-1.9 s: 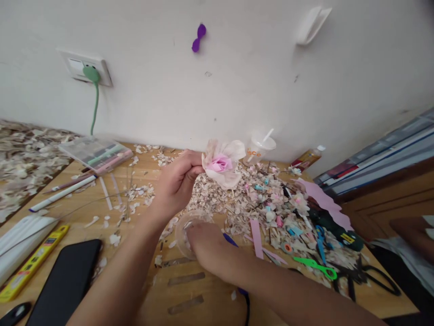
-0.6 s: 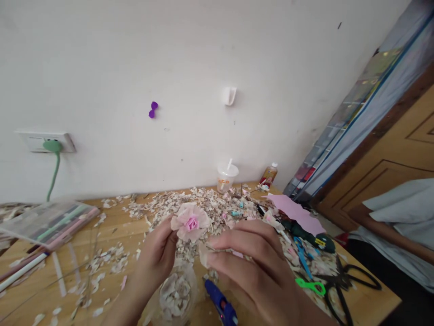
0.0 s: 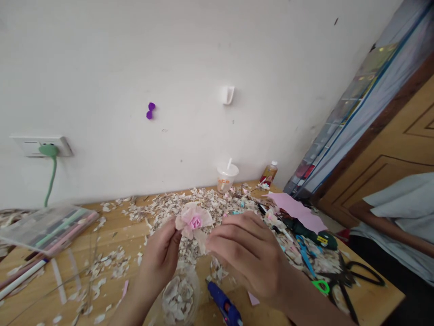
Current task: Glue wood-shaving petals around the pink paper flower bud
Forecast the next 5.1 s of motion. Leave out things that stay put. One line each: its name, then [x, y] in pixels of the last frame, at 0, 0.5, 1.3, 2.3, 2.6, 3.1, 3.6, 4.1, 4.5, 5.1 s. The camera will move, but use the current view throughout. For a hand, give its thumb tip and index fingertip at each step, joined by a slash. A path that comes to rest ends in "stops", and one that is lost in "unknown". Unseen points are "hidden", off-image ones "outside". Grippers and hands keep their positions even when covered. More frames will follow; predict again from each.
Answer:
pink paper flower with pale petals: [195, 222] [198, 223] [206, 230] [207, 229] [208, 229] [209, 231] stops
left hand: [181, 229]/[193, 227] [183, 231]/[195, 226] [187, 235]/[201, 230] [189, 233]/[202, 233] [191, 234]/[203, 232] [191, 235]/[204, 235] [191, 234]/[203, 235] [192, 235]/[203, 238] [193, 236]/[206, 235] [193, 237]/[206, 232]
right hand: [218, 251]/[206, 248] [212, 246]/[205, 247] [217, 246]/[212, 252] [222, 246]/[209, 246] [220, 247]/[212, 251] [220, 248]/[213, 253] [220, 248]/[212, 250] [221, 247]/[210, 247] [224, 247]/[212, 247] [226, 246]/[212, 243]

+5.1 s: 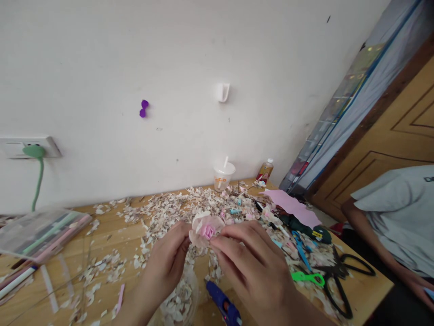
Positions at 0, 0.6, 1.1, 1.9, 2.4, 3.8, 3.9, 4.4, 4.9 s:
pink paper flower with pale petals: [208, 232] [203, 230] [202, 230] [203, 232] [202, 231] [204, 259] [205, 260] [206, 258] [209, 258]
wood-shaving petal: [207, 244] [207, 244] [207, 243] [208, 244] [207, 244] [217, 244] [216, 242] hidden hidden
left hand: [189, 237]/[202, 232] [185, 236]/[198, 229] [184, 236]/[197, 232] [187, 237]/[200, 234] [185, 237]/[198, 231] [189, 250]/[202, 244] [190, 249]/[203, 242] [192, 249]/[205, 242] [188, 250]/[204, 240]
right hand: [223, 245]/[209, 244] [218, 249]/[208, 243] [221, 250]/[208, 246] [223, 248]/[207, 246] [222, 250]/[208, 244] [231, 251]/[220, 239] [231, 250]/[222, 245] [228, 254]/[221, 253] [234, 254]/[228, 242]

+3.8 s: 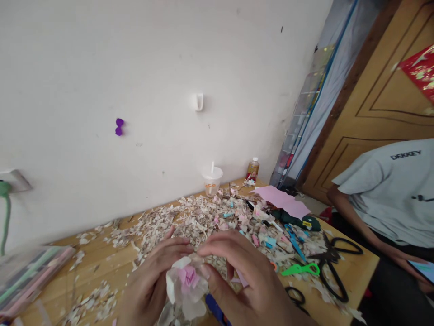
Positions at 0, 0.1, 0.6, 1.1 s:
right hand: [212, 266]/[199, 256] [213, 265]/[201, 262] [210, 269]/[200, 271] [218, 267]/[208, 257]

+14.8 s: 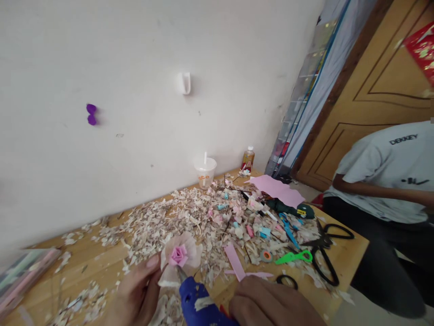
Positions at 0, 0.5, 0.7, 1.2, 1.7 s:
pink paper flower with pale petals: [179, 256] [178, 256] [172, 259] [133, 246] hidden
left hand: [153, 269]/[165, 263] [156, 267]/[173, 270] [152, 262]/[157, 256] [128, 259]/[89, 258] unknown

